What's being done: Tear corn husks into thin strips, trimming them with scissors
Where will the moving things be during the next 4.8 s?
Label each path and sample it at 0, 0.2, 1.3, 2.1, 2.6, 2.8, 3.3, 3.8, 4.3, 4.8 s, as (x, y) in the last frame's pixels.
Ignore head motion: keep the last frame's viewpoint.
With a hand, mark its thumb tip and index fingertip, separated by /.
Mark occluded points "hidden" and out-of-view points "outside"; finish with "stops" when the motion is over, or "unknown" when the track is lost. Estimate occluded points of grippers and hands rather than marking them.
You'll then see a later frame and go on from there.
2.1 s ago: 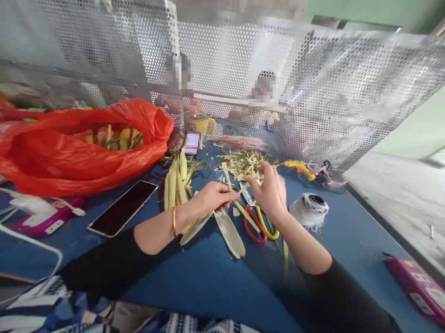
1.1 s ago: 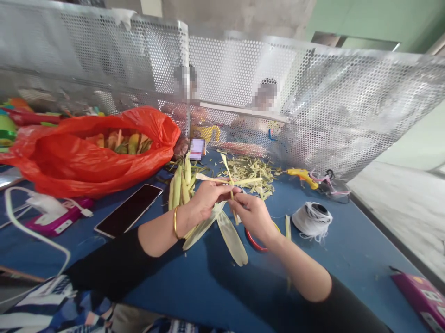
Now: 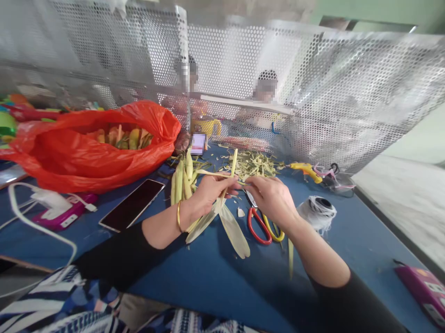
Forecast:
woven corn husk strips: (232, 179) (234, 180) (228, 210) (226, 210) (228, 203) (226, 202) (231, 205) (230, 205) (222, 200) (233, 207)
left hand: (239, 179)/(238, 180) (243, 185)/(243, 181) (240, 213)/(236, 222) (230, 205)/(232, 212) (231, 204)/(229, 206) (233, 207)/(227, 208) (235, 207)/(232, 205) (234, 208)/(231, 208) (227, 200)/(221, 200) (239, 213)/(233, 215)
right hand: (245, 186)/(245, 189) (246, 185)/(242, 189) (239, 205)/(236, 211) (233, 207)/(233, 212) (230, 210)/(227, 215) (223, 215)/(218, 216) (237, 204)/(238, 212) (236, 205)/(238, 211) (230, 211)/(220, 212) (239, 201)/(239, 209)

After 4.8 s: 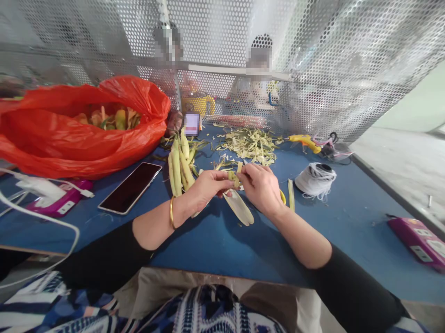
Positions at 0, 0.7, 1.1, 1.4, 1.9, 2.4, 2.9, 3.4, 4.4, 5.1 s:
woven corn husk strips: (234, 179) (228, 172) (227, 172) (226, 171) (232, 173) (230, 170) (232, 175) (233, 178) (244, 196) (243, 193)
left hand: (241, 183)/(235, 186) (232, 175)/(228, 176) (235, 176)/(228, 176) (235, 174)/(230, 173) (237, 177)/(233, 175) (230, 174)/(222, 169) (235, 179)/(226, 175) (234, 181)/(228, 177) (248, 205)/(241, 209) (248, 199)/(237, 208)
right hand: (240, 173)/(241, 181) (239, 173)/(234, 179) (235, 179)/(234, 186) (234, 175)/(236, 179) (239, 177)/(240, 184) (238, 170)/(237, 173) (236, 178)/(241, 184) (235, 181)/(238, 187) (240, 172)/(245, 180) (246, 167)/(249, 174)

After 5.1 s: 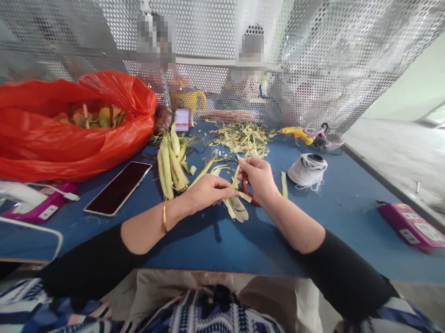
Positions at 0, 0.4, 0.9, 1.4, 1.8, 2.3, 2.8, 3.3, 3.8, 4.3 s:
woven corn husk strips: (235, 188) (223, 171) (223, 171) (220, 164) (218, 165) (217, 165) (220, 168) (219, 165) (225, 179) (230, 182)
left hand: (241, 193)/(230, 203) (231, 173)/(226, 181) (233, 174)/(225, 183) (226, 170)/(219, 171) (226, 168)/(223, 170) (223, 167)/(222, 166) (229, 168)/(221, 174) (222, 160)/(218, 170) (232, 178)/(221, 188) (236, 185)/(225, 196)
right hand: (238, 161)/(241, 168) (234, 161)/(238, 170) (237, 165)/(239, 175) (218, 182)/(220, 185) (217, 188)/(217, 198) (219, 181)/(214, 180) (226, 176)/(232, 187) (226, 163)/(229, 178) (230, 163)/(236, 172) (224, 172)/(231, 178)

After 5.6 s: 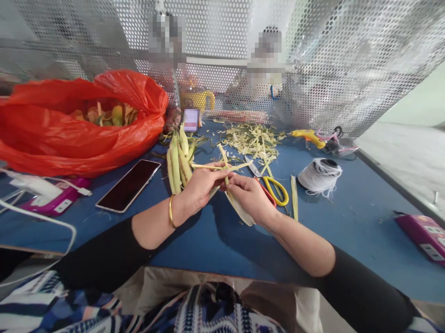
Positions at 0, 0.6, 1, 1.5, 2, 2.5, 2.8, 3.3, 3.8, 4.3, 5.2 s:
woven corn husk strips: (227, 171) (242, 169) (239, 170) (236, 179) (237, 182) (236, 183) (238, 185) (239, 187) (231, 172) (237, 162) (229, 175)
left hand: (233, 172)/(230, 167) (236, 184)/(243, 167) (238, 181)/(244, 175) (245, 178)/(243, 182) (248, 185)/(236, 194) (241, 176)/(242, 187) (242, 185)/(236, 196) (248, 194)/(237, 206) (237, 172)/(235, 177) (227, 173)/(238, 161) (242, 176)/(237, 186)
right hand: (224, 185)/(235, 195) (245, 162)/(249, 169) (246, 164)/(248, 170) (237, 169)/(244, 177) (240, 171)/(247, 180) (239, 165)/(245, 176) (240, 167)/(246, 177) (234, 176)/(236, 184) (238, 169)/(243, 182) (248, 164)/(242, 169) (240, 173)/(237, 177)

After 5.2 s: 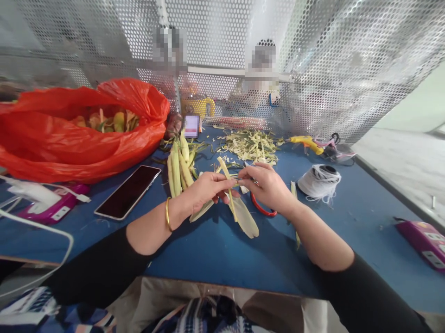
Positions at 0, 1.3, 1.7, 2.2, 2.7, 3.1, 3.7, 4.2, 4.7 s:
left hand: (242, 184)/(237, 194) (231, 182)/(235, 182) (235, 181)/(237, 180) (238, 187)/(244, 175) (234, 185)/(238, 177) (229, 179)/(231, 174) (232, 178)/(232, 177) (240, 182)/(240, 182) (239, 184)/(238, 183)
right hand: (240, 180)/(237, 184) (236, 183)/(232, 186) (235, 184)/(232, 186) (223, 196)/(225, 202) (241, 181)/(244, 186) (238, 182)/(238, 184) (234, 184)/(225, 184) (242, 175)/(248, 187) (240, 176)/(242, 183)

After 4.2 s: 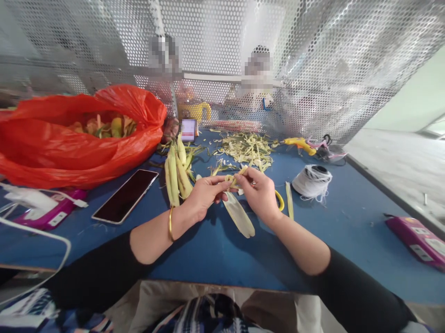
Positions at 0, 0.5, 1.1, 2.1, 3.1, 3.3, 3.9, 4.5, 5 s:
woven corn husk strips: (233, 179) (231, 180) (230, 177) (230, 180) (231, 184) (232, 184) (238, 198) (239, 196) (224, 180)
left hand: (236, 182)/(236, 183) (235, 184)/(234, 183) (233, 184)/(231, 181) (233, 183)/(229, 182) (233, 188)/(230, 184) (235, 190)/(230, 185) (237, 201)/(237, 199) (249, 205)/(238, 212) (239, 188)/(232, 193)
right hand: (238, 175)/(244, 187) (236, 177)/(238, 184) (236, 175)/(240, 180) (233, 177)/(236, 182) (235, 187)/(236, 191) (236, 186)/(237, 189) (235, 186)/(238, 189) (240, 178)/(242, 183) (227, 191)/(225, 192)

